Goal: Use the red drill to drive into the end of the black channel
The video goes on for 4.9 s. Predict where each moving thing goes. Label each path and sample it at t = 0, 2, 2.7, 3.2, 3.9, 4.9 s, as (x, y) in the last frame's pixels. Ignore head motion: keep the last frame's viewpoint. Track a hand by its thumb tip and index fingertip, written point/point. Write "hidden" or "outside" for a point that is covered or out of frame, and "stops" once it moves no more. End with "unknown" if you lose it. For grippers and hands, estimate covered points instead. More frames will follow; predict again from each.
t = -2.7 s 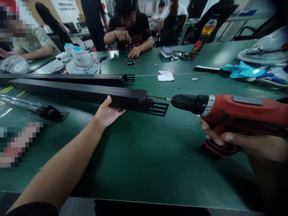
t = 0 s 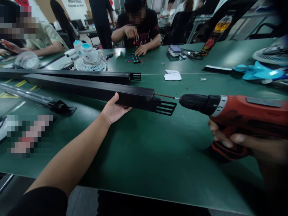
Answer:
red cordless drill: (240, 115) (242, 114) (235, 111) stops
left hand: (116, 91)/(124, 92) (116, 90)/(123, 91) (114, 91)/(122, 91) (114, 91)/(122, 91) (116, 92)/(122, 92) (121, 92)/(116, 99)
right hand: (234, 138)/(215, 125) (227, 135)/(215, 124) (228, 134)/(211, 123) (229, 133)/(211, 123) stops

